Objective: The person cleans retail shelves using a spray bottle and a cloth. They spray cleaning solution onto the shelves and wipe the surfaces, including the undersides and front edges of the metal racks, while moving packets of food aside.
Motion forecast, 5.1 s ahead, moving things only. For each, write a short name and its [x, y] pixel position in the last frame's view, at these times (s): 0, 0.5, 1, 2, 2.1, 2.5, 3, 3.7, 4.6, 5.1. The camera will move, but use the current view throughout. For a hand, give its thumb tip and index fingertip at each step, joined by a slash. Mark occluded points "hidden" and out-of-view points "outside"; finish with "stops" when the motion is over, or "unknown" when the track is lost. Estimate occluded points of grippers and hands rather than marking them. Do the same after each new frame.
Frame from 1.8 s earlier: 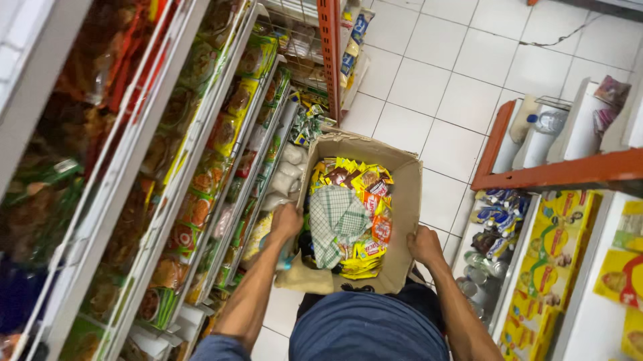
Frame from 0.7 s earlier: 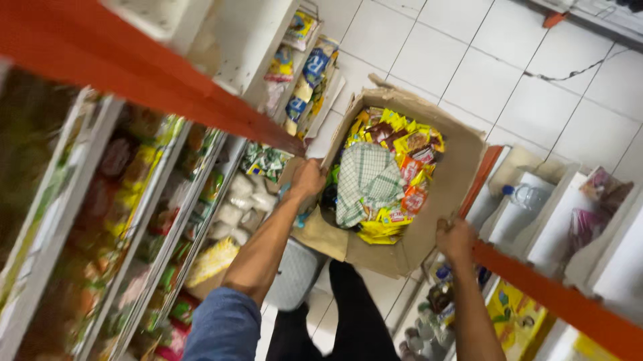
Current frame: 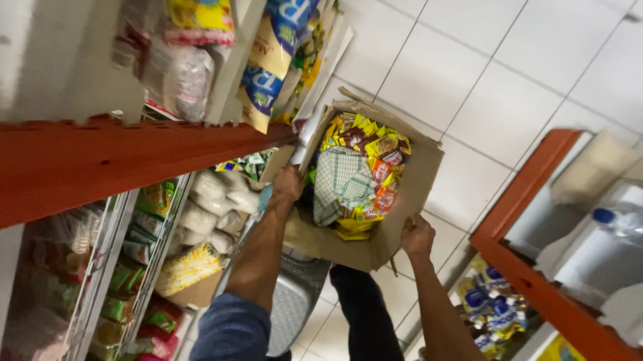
cardboard box of sachets: [366, 180] [363, 185] [350, 208] stops
grey plastic stool: [293, 301] [293, 301] [293, 301] [279, 324] [275, 333] [287, 311] stops
blue spray bottle: [266, 196] [274, 197] [258, 223] [246, 246] [246, 246] [246, 246] [246, 246] [265, 233] [254, 240] outside
tan cleaning cloth: [304, 239] [308, 237] [294, 259] [280, 262] [280, 262] [280, 262] [280, 262] [304, 250] [306, 248] [295, 314]
left hand: [302, 174]/[297, 176] [291, 198]/[291, 190] [282, 211]/[279, 212] [256, 319]/[248, 295] [252, 327]/[247, 305] [255, 320]/[254, 317] [295, 284]/[294, 281] [278, 238]/[278, 227] [259, 239]/[256, 231] [232, 358]/[236, 345]
right hand: [408, 218]/[410, 220] [386, 242]/[400, 233] [374, 265]/[382, 253] [277, 339]/[293, 311] [277, 345]/[293, 319] [291, 324]/[293, 320] [304, 299]/[308, 302] [326, 234]/[334, 228] [317, 248]/[316, 242] [311, 315]/[315, 289]

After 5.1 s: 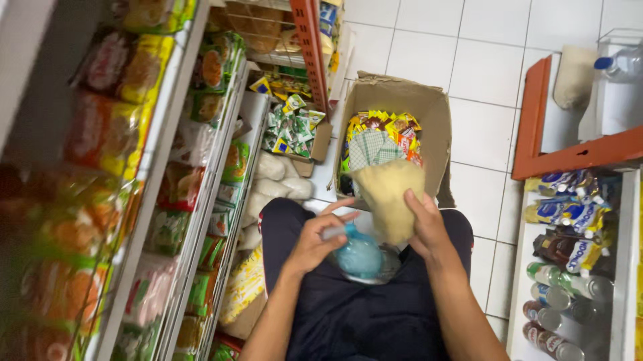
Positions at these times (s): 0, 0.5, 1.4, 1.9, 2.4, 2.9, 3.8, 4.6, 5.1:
blue spray bottle: [357, 253] [347, 323] [293, 343] [287, 350] outside [241, 328] [147, 229] [144, 225] [138, 219]
tan cleaning cloth: [390, 196] [348, 243] [299, 305] [311, 293] [318, 264] [294, 225] [147, 106] [152, 126] [130, 100]
left hand: [346, 237]/[343, 235] [337, 304]/[334, 295] [299, 327]/[285, 312] [289, 326]/[285, 305] [283, 311]/[283, 301] [246, 271]/[247, 267] [146, 197]/[122, 182] [135, 172]/[118, 154] [125, 166]/[116, 144]
right hand: [405, 192]/[398, 181] [353, 258]/[369, 211] [303, 323]/[306, 304] [313, 305]/[316, 290] [329, 270]/[323, 252] [302, 232]/[297, 214] [166, 141]/[123, 108] [167, 150]/[142, 125] [166, 137]/[133, 110]

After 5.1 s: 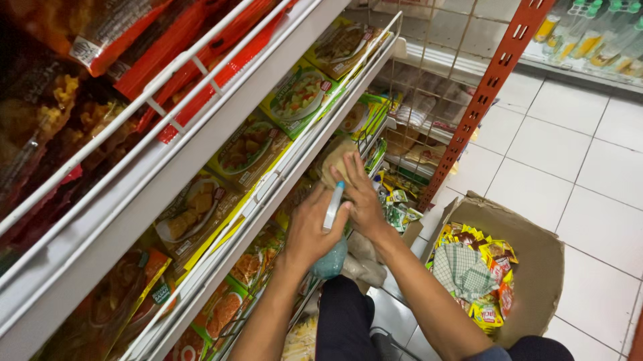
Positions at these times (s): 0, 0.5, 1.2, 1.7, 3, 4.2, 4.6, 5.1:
blue spray bottle: [331, 246] [339, 235] [347, 224] [346, 224] [349, 224] [347, 220] [345, 223] [344, 227]
tan cleaning cloth: [339, 160] [356, 179] [366, 151] [369, 145] [374, 165] [363, 134] [381, 131] [372, 159]
left hand: [348, 206]/[341, 188] [360, 196]/[350, 168] [372, 193]/[358, 174] [372, 193]/[357, 175] [372, 189]/[357, 172] [371, 188]/[357, 171] [370, 188]/[354, 169] [368, 199]/[350, 181]
right hand: [349, 192]/[341, 168] [361, 192]/[350, 175] [363, 176]/[361, 153] [371, 166]/[364, 142] [382, 175]/[383, 150] [368, 167]/[358, 141] [381, 154]/[381, 123] [374, 167]/[380, 145]

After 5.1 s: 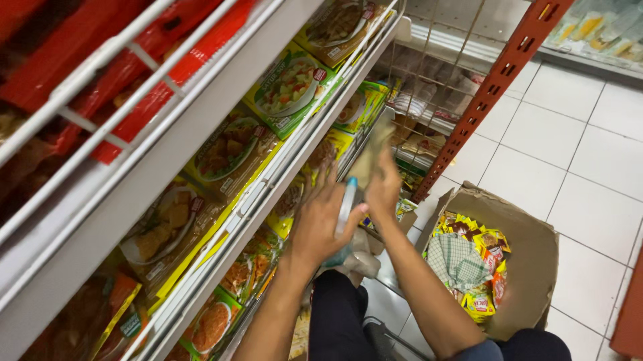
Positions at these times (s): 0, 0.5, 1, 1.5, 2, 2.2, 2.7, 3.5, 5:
blue spray bottle: [340, 236] [314, 317] [291, 351] [289, 360] outside outside outside outside outside
tan cleaning cloth: [370, 155] [335, 188] [304, 235] [290, 218] [342, 212] [280, 231] [305, 233] [303, 207] [254, 323]
left hand: [366, 206]/[346, 183] [335, 289]/[310, 263] [301, 316]/[285, 297] [299, 323]/[286, 305] [297, 325]/[283, 307] [297, 326]/[284, 307] [298, 329]/[284, 310] [298, 332]/[284, 311] outside
right hand: [372, 164]/[379, 139] [347, 206]/[339, 173] [323, 252]/[295, 233] [307, 244]/[284, 227] [343, 239]/[341, 206] [307, 261]/[285, 239] [313, 257]/[300, 238] [322, 235]/[317, 228] [273, 346]/[239, 327]

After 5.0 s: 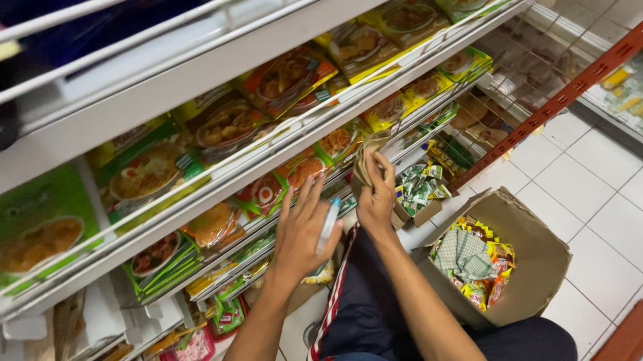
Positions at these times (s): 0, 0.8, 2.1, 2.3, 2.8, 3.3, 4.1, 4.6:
blue spray bottle: [325, 241] [320, 250] [301, 291] [263, 317] outside outside outside outside
tan cleaning cloth: [370, 158] [383, 176] [366, 156] [314, 191] [161, 292] [219, 285] [145, 308] [171, 311]
left hand: [339, 221]/[330, 206] [336, 222]/[328, 209] [309, 255]/[293, 238] [276, 286]/[261, 271] outside/[149, 359] outside outside/[98, 352] outside/[108, 343]
right hand: [370, 186]/[363, 153] [384, 185]/[391, 170] [347, 181]/[350, 155] [301, 217]/[295, 190] [180, 313]/[136, 311] [234, 298]/[198, 300] [167, 334]/[124, 317] [183, 334]/[151, 319]

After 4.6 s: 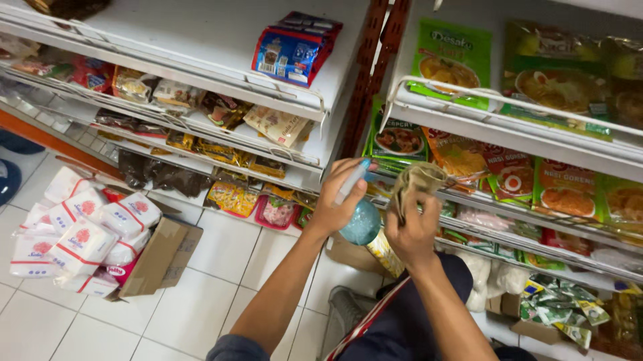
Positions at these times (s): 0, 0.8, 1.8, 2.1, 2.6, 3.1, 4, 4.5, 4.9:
blue spray bottle: [358, 213] [365, 211] [364, 213] [361, 213] [399, 241] [427, 249] [431, 237] [386, 242] [415, 250]
tan cleaning cloth: [416, 187] [415, 181] [383, 174] [450, 205] [452, 191] [467, 189] [490, 214] [401, 186] [448, 204]
left hand: [367, 181]/[372, 166] [363, 174]/[368, 161] [360, 174]/[365, 163] [376, 186]/[373, 170] [424, 219]/[419, 201] [449, 234]/[445, 213] [441, 221]/[438, 203] [391, 219]/[385, 206] [430, 237]/[422, 220]
right hand: [397, 205]/[410, 179] [417, 217]/[416, 190] [393, 196]/[381, 176] [447, 224]/[461, 204] [442, 212]/[443, 186] [445, 211]/[463, 183] [477, 231]/[490, 210] [389, 205]/[383, 178] [439, 221]/[428, 198]

